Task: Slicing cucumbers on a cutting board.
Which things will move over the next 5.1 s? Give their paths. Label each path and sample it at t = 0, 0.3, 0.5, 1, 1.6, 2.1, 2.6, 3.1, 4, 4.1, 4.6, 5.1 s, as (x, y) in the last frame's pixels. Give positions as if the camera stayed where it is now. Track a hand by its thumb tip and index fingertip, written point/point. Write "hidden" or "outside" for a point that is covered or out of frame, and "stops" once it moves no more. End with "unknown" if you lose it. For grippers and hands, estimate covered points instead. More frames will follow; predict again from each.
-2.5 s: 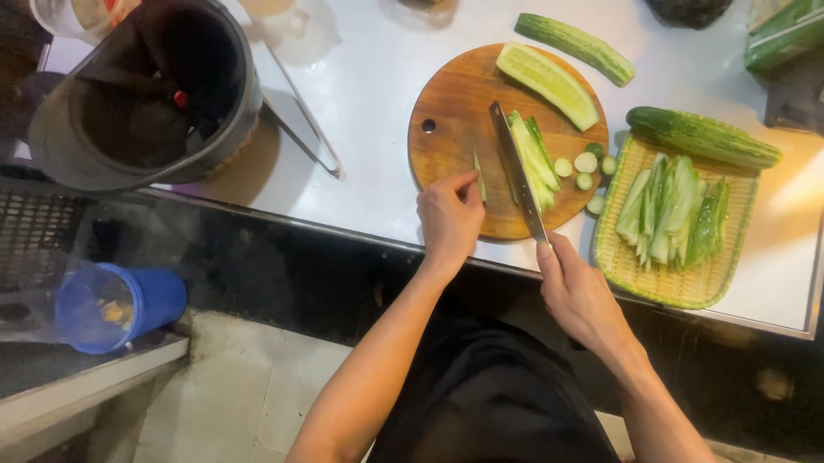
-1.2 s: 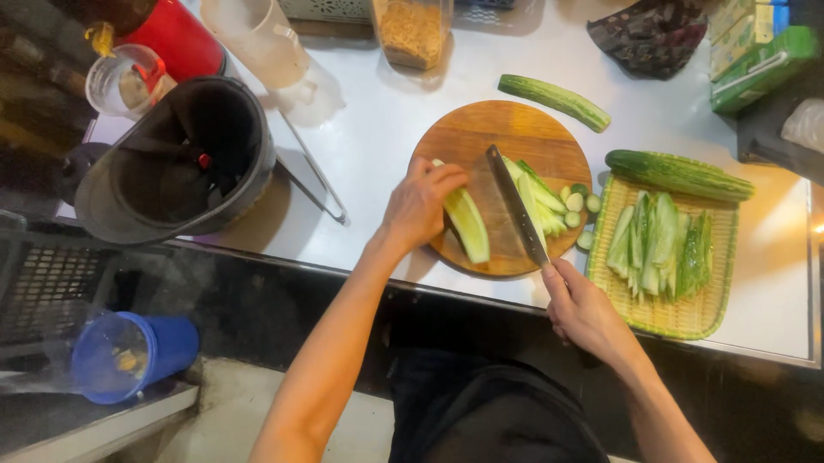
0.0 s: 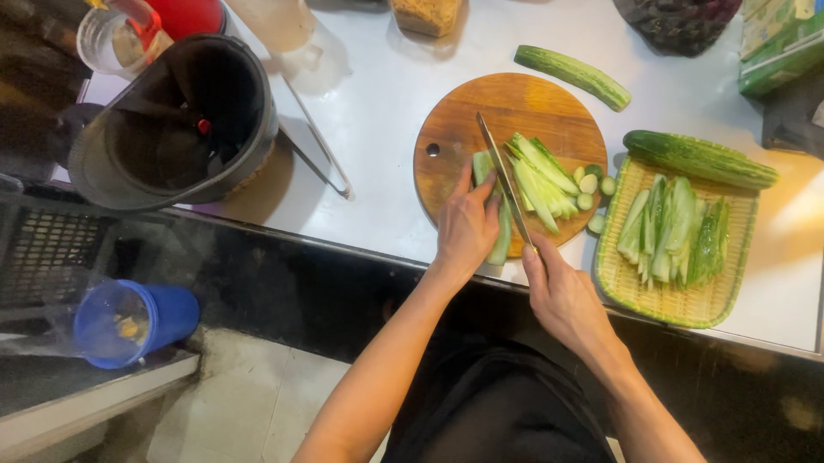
kitchen knife: (507, 184) (512, 200) (502, 174) (502, 180) (509, 178) (510, 201) (508, 181) (507, 201) (498, 187) (496, 188) (493, 179) (494, 177)
right hand: (528, 251)/(530, 233) (535, 267)/(537, 251) (523, 240)/(524, 227) (528, 248)/(528, 234) (530, 244)/(530, 227) (537, 265)/(538, 253) (535, 247)/(535, 236) (534, 270)/(534, 254) (524, 252)/(525, 243) (524, 253)/(524, 243) (517, 245)/(518, 233) (521, 247)/(520, 233)

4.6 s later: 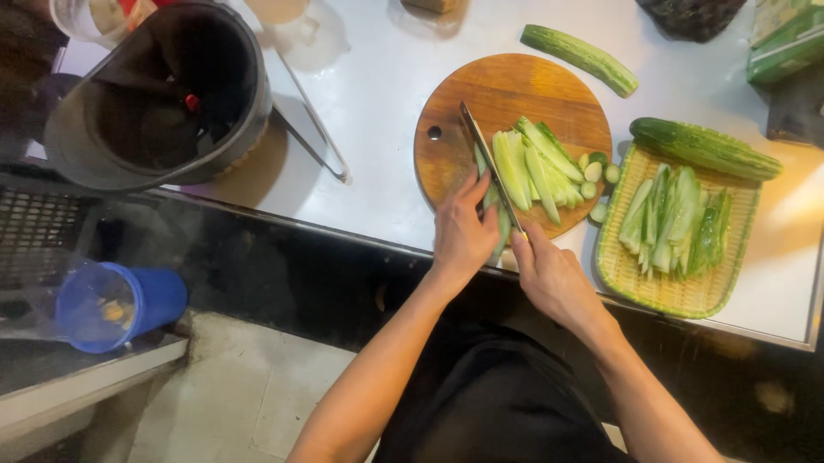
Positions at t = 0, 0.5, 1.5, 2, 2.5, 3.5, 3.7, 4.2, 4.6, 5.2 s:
kitchen knife: (493, 171) (495, 169) (510, 171) hidden hidden (513, 161) (520, 181) (521, 160) (509, 172) (502, 158)
peeled cucumber half, split lengthwise: (494, 202) (491, 197) (497, 180) hidden hidden (509, 181) (508, 179) (506, 176) (503, 184) (504, 188)
left hand: (492, 205)/(488, 168) (483, 194)/(480, 163) (512, 211)/(507, 183) unknown
right hand: (517, 239)/(517, 227) (522, 241)/(521, 226) (545, 232)/(546, 221) unknown

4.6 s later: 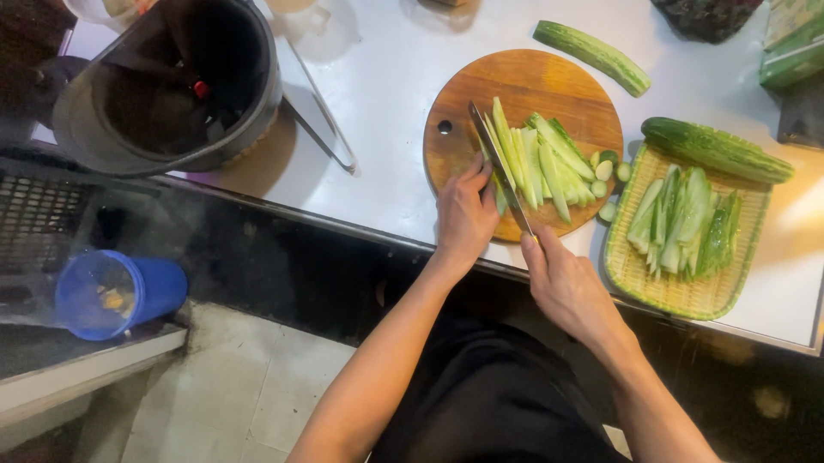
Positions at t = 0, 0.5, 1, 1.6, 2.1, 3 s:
kitchen knife: (502, 172) (496, 157) (504, 170) (509, 190) (510, 171) (503, 191)
left hand: (493, 183)/(493, 157) (489, 194)/(488, 170) (489, 186)/(488, 163) (489, 189)/(486, 166) (485, 193)/(483, 167) (486, 197)/(485, 186)
right hand: (531, 242)/(530, 231) (519, 227)/(521, 213) (529, 240)/(530, 224) (532, 257)/(532, 248) (530, 238)/(529, 227) (529, 260)/(530, 252)

